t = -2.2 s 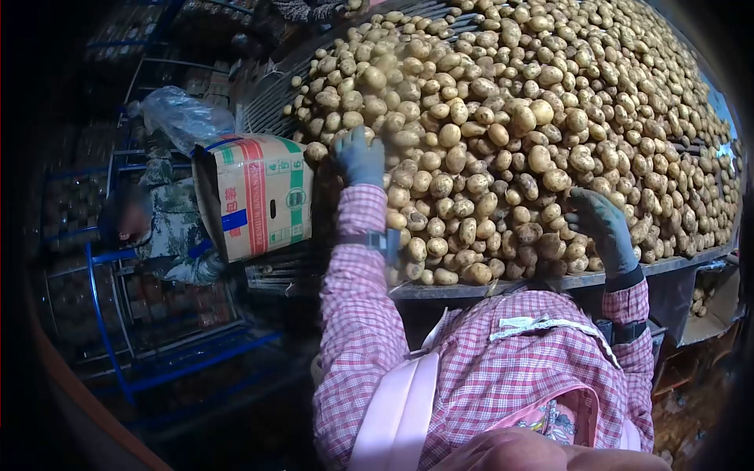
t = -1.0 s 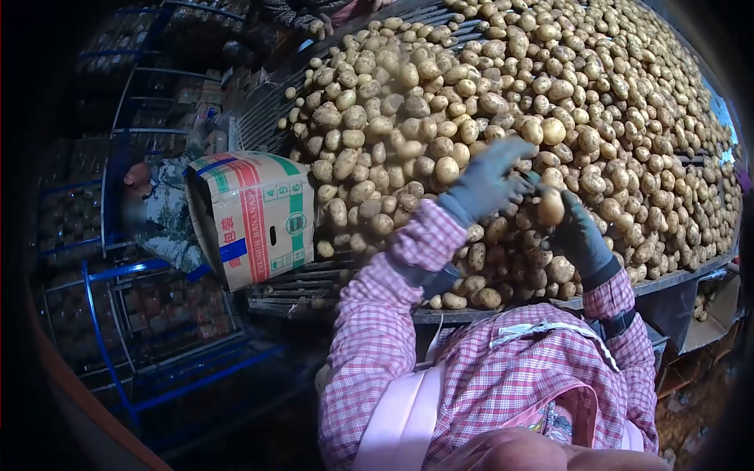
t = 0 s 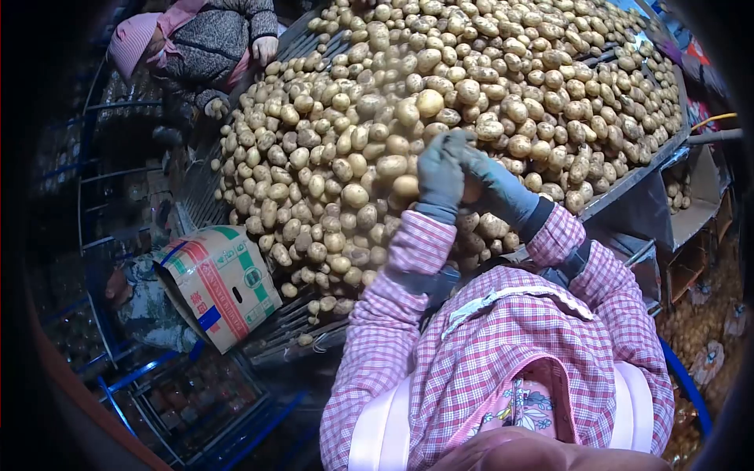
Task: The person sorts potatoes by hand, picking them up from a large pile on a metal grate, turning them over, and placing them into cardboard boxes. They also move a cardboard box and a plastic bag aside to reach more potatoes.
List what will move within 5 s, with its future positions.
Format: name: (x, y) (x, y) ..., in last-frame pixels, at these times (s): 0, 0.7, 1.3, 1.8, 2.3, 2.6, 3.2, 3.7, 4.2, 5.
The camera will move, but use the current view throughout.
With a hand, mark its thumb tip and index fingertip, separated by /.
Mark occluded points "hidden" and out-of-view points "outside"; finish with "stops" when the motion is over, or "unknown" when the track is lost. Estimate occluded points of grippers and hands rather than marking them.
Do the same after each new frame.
brownish oval potato: (470, 188) (571, 187) (674, 241) hidden hidden hidden hidden hidden hidden hidden
yellow oval potato: hidden (503, 105) (679, 219) hidden hidden hidden hidden hidden hidden hidden
round blemished potato: hidden hidden hidden hidden hidden (446, 150) (514, 143) (516, 211) (652, 234) hidden
tan oval potato: hidden hidden hidden hidden hidden hidden (388, 169) (492, 172) (658, 206) hidden
left hand: (445, 139)/(450, 128) (505, 111)/(504, 96) (620, 188)/(620, 178) (595, 199)/(593, 191) (408, 215)/(399, 203) (338, 226)/(323, 222) (393, 172)/(383, 154) (469, 162)/(474, 158) (470, 150)/(474, 147) (444, 156)/(446, 149)
right hand: (466, 155)/(448, 152) (566, 157)/(545, 161) (689, 221)/(673, 215) (716, 216)/(713, 207) (531, 124)/(520, 121) (451, 146)/(449, 133) (506, 122)/(494, 120) (498, 173)/(483, 176) (669, 206)/(647, 203) (725, 206)/(723, 195)

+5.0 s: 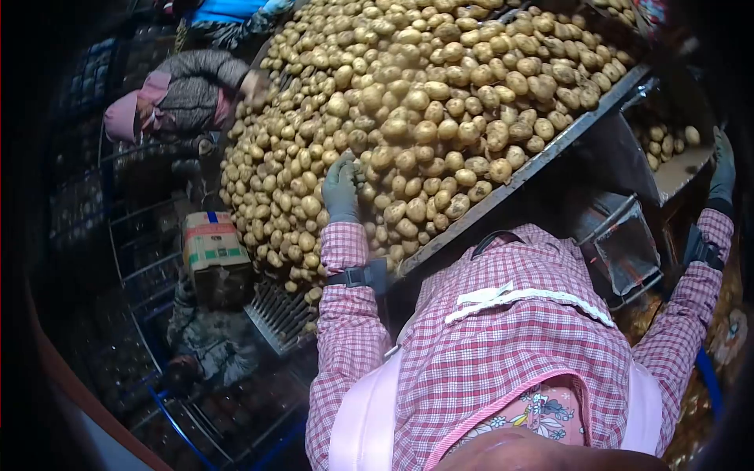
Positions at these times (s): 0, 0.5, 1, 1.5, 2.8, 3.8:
round tan potato: hidden (420, 128) (429, 128) (439, 190) hidden hidden
yellow oval potato: hidden (374, 160) (358, 156) (421, 156) hidden hidden
left hand: (349, 163)/(352, 156) (355, 161)/(353, 149) (355, 155)/(363, 140) (410, 157)/(420, 139) (391, 126)/(385, 122) (348, 105)/(337, 92)
right hand: (718, 139)/(714, 126) (422, 138)/(416, 123) (428, 104)/(418, 123) (418, 158)/(411, 166) (466, 128)/(461, 119) (442, 117)/(436, 116)

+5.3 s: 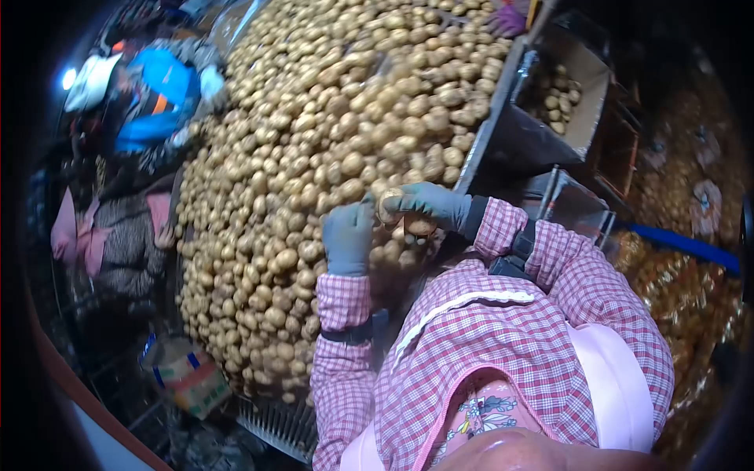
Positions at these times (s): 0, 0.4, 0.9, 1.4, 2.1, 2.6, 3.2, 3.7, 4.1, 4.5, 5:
pale oval potato: hidden hidden hidden hidden (253, 222) (336, 221) (337, 209) (350, 199) (482, 154) (592, 138) (604, 126)
oblong mottled potato: hidden hidden hidden hidden hidden hidden (230, 177) (329, 215) (458, 166) (573, 134) (586, 122)
left hand: (368, 205)/(368, 216) (384, 238)/(378, 225) (310, 299)/(279, 293) (309, 203)/(269, 190) (259, 225)/(247, 224) (239, 190)/(233, 187) (233, 181)/(231, 173) (319, 211)/(311, 192) (372, 207)/(375, 187) (412, 205)/(414, 189) (372, 234)/(379, 223)
right hand: (387, 204)/(389, 213) (546, 75)/(541, 58) (353, 299)/(341, 290) (327, 227)/(324, 222) (317, 211)/(316, 209) (323, 207)/(326, 218) (328, 207)/(329, 208) (339, 176)/(323, 188) (488, 125)/(452, 142) (603, 120)/(571, 115) (617, 112)/(592, 107)

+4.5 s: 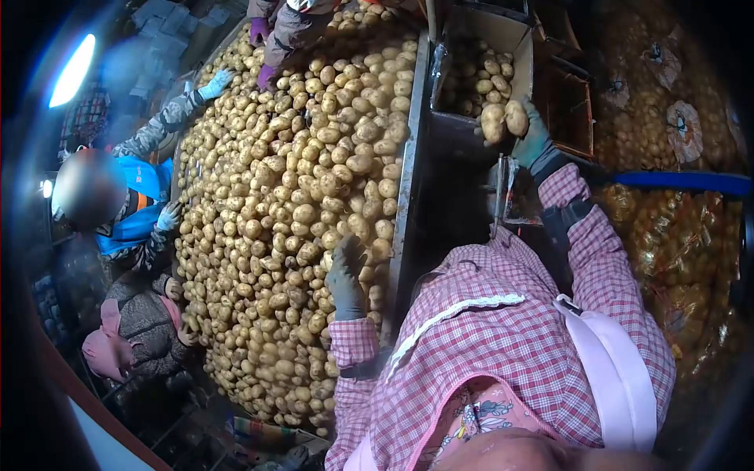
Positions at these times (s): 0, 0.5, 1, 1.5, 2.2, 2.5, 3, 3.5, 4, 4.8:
pale oval potato: (516, 118) (532, 96) hidden hidden hidden hidden hidden hidden hidden hidden
oblong mottled potato: (494, 122) (510, 100) hidden hidden hidden hidden hidden hidden hidden hidden
oblong tan potato: hidden hidden hidden hidden (282, 356) (294, 335) (312, 329) (329, 323) (337, 323) (335, 347)
yellow oval potato: hidden hidden hidden hidden hidden hidden hidden hidden (298, 379) (320, 396)
left hand: (351, 253)/(351, 237) (328, 286)/(334, 273) (327, 283)/(337, 277) (296, 344)/(286, 346) (284, 357)/(266, 364) (291, 343)/(271, 339) (281, 383)/(270, 396) (291, 369)/(281, 366) (315, 386)/(299, 387) (321, 395)/(316, 395)
right hand: (522, 94)/(486, 103) (540, 75)/(512, 80) (537, 61)/(525, 57) (304, 254)/(306, 259) (291, 311)/(296, 311) (289, 320)/(293, 321) (292, 320)/(299, 330) (313, 322)/(312, 323) (325, 330)/(321, 320) (326, 356)/(325, 348)

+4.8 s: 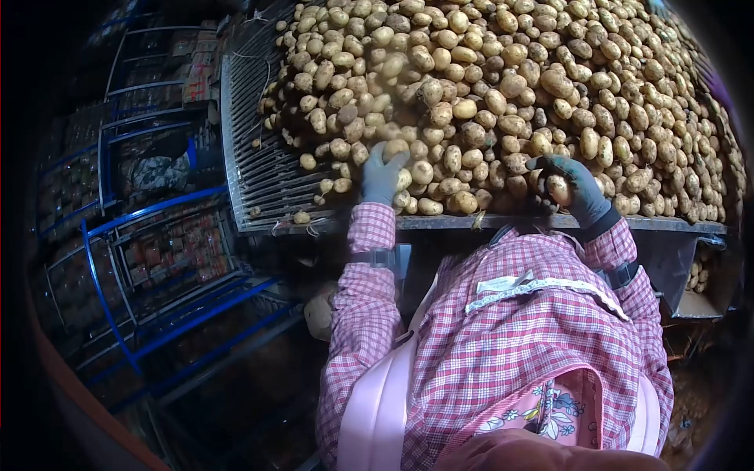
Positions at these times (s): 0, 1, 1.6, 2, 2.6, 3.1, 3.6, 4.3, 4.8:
oblong tan potato: (558, 190) (618, 221) (697, 293) hidden hidden hidden hidden hidden hidden
yellow oval potato: (396, 151) (613, 178) (708, 283) hidden hidden hidden hidden hidden hidden
large dirt-spotted potato: hidden hidden hidden hidden (556, 83) (570, 86) (580, 158) (577, 189) (609, 224)
pale blemished potato: hidden hidden hidden hidden hidden hidden (488, 118) (563, 147) (613, 185)
left hand: (405, 154)/(393, 144) (606, 172)/(602, 164) (631, 178)/(640, 176) (561, 162)/(566, 151) (473, 112)/(471, 97) (579, 95)/(583, 81) (491, 122)/(493, 105) (567, 165)/(568, 128) (604, 184)/(605, 170)
right hand: (547, 180)/(534, 165) (626, 186)/(608, 177) (709, 297)/(707, 284) (695, 182)/(688, 168) (629, 124)/(624, 114) (635, 139)/(614, 132) (592, 134)/(578, 138) (577, 147)/(558, 147) (610, 194)/(599, 180)

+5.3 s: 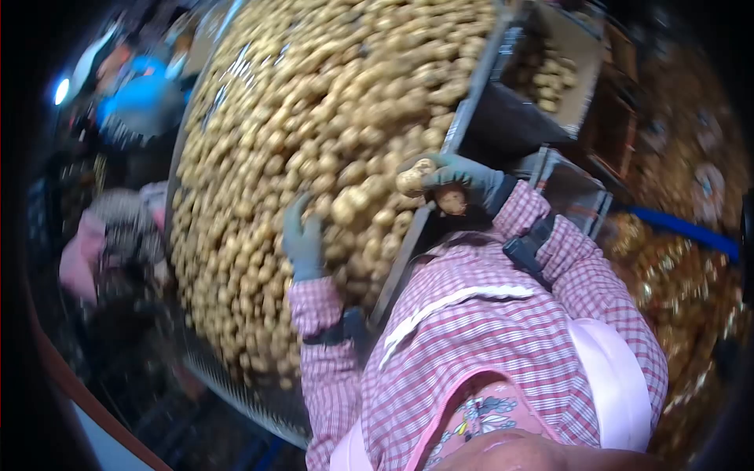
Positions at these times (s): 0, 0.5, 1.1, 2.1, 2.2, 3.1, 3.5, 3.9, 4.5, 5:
large dirt-spotted potato: (451, 200) (625, 134) hidden hidden hidden hidden hidden hidden hidden hidden
pale blemished potato: (416, 178) (630, 114) hidden hidden hidden hidden hidden hidden hidden hidden
handful of yellow potatoes: hidden hidden hidden (254, 128) (254, 91) hidden hidden hidden hidden hidden
small brownish potato: hidden hidden hidden hidden hidden hidden hidden hidden (246, 122) (320, 119)
left hand: (313, 215)/(308, 200) (317, 219)/(299, 208) (317, 290)/(281, 289) (280, 132)/(234, 135) (282, 97)/(235, 104) (226, 292)/(222, 307) (217, 225)/(211, 236) (273, 161)/(249, 155) (278, 274)/(269, 270) (235, 336)/(235, 348)
right hand: (421, 182)/(405, 173) (633, 110)/(633, 100) (340, 278)/(331, 268) (318, 167)/(316, 165) (317, 151)/(308, 143) (335, 99)/(331, 105) (310, 133)/(307, 138) (271, 98)/(272, 98) (239, 122)/(242, 120) (303, 108)/(297, 117)

